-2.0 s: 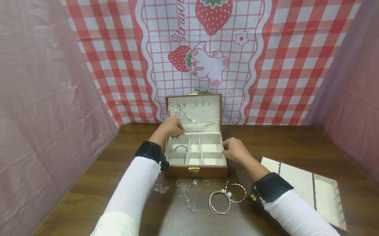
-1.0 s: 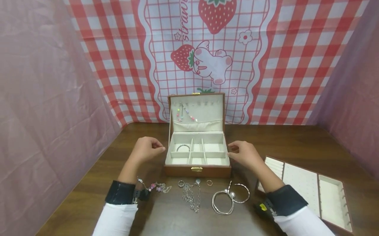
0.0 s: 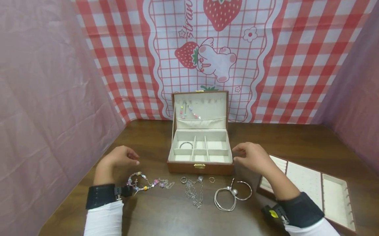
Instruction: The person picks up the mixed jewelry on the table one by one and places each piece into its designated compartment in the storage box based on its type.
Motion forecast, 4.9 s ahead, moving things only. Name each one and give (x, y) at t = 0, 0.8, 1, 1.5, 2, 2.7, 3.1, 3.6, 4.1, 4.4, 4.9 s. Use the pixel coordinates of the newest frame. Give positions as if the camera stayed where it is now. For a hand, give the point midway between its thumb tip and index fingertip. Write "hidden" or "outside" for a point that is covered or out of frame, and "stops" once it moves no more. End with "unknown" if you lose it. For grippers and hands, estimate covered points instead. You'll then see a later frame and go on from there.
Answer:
pastel bead necklace with silver chain: (147, 184) (146, 184) (147, 181) (149, 168) (154, 149) (162, 122) (179, 115) (186, 123) (208, 137) (210, 142) (217, 149)
left hand: (142, 162) (137, 172) (139, 165) (147, 145) (155, 124) (165, 90) (182, 80) (187, 88) (196, 131) (204, 142) (217, 128)
right hand: (237, 155) (235, 156) (235, 156) (235, 156) (232, 148) (205, 145) (196, 135) (206, 130) (222, 102) (219, 101) (213, 100)

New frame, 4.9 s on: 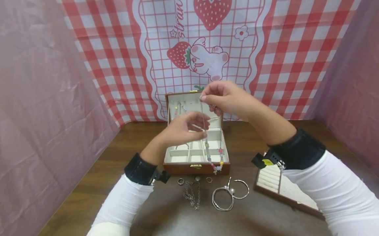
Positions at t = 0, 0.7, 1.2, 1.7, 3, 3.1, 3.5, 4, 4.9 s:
pastel bead necklace with silver chain: (213, 149) (214, 136) (212, 127) (213, 120) (206, 116) (206, 119) (205, 124) stops
left hand: (211, 128) (175, 137) (171, 153) stops
right hand: (206, 100) (207, 89) (208, 83) (208, 78) (204, 79) (204, 83) (205, 95) (209, 96) (213, 108)

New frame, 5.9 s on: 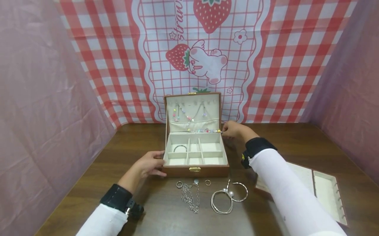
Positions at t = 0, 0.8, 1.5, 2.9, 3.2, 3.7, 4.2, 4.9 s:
left hand: (169, 156) (169, 156) (169, 156) (192, 125) (192, 126) (195, 129) (197, 130) (201, 127)
right hand: (227, 135) (213, 128) (210, 130) (215, 129) (213, 130) (210, 131) (208, 130) (206, 129)

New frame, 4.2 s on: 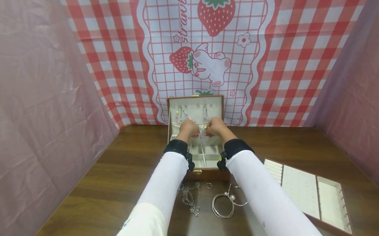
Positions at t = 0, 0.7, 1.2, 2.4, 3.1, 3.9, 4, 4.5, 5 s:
pastel bead necklace with silver chain: (203, 127) (203, 128) (205, 120) (204, 113) (205, 118) stops
left hand: (199, 132) (204, 130) (198, 123) (203, 125) (201, 125) (199, 126) (198, 126) (195, 123) (189, 144)
right hand: (211, 132) (208, 131) (212, 121) (213, 110) (212, 118) (214, 130) (214, 127) (223, 124) (231, 146)

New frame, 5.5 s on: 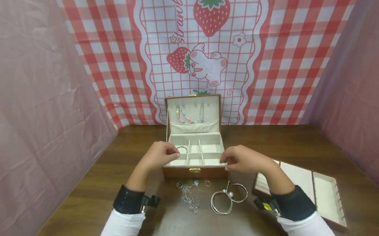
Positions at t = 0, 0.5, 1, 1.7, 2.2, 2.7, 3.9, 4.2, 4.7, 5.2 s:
double silver bangle with ball charms: (221, 203) (221, 203) (219, 201) (206, 173) (202, 158) (203, 164) (212, 152) (214, 149) (216, 146) (211, 136)
left hand: (182, 155) (183, 157) (185, 158) (195, 156) (198, 155) (200, 158) (168, 149) (170, 154) stops
right hand: (227, 165) (220, 188) (221, 190) (214, 166) (212, 154) (211, 153) (222, 145) (224, 142) (226, 139) (219, 129)

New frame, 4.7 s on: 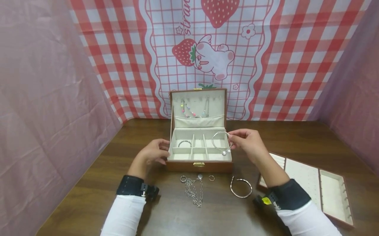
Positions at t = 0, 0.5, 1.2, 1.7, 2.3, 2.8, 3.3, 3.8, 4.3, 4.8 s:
double silver bangle with ball charms: (221, 142) (216, 132) (215, 142) (216, 143) stops
left hand: (174, 149) (174, 149) (174, 149) (174, 149) (174, 149) (174, 149) (174, 150) (174, 150) (183, 144) (206, 188)
right hand: (231, 135) (224, 125) (226, 132) (224, 134) (218, 130) (220, 136) (230, 152) (231, 155) (230, 157) (229, 159)

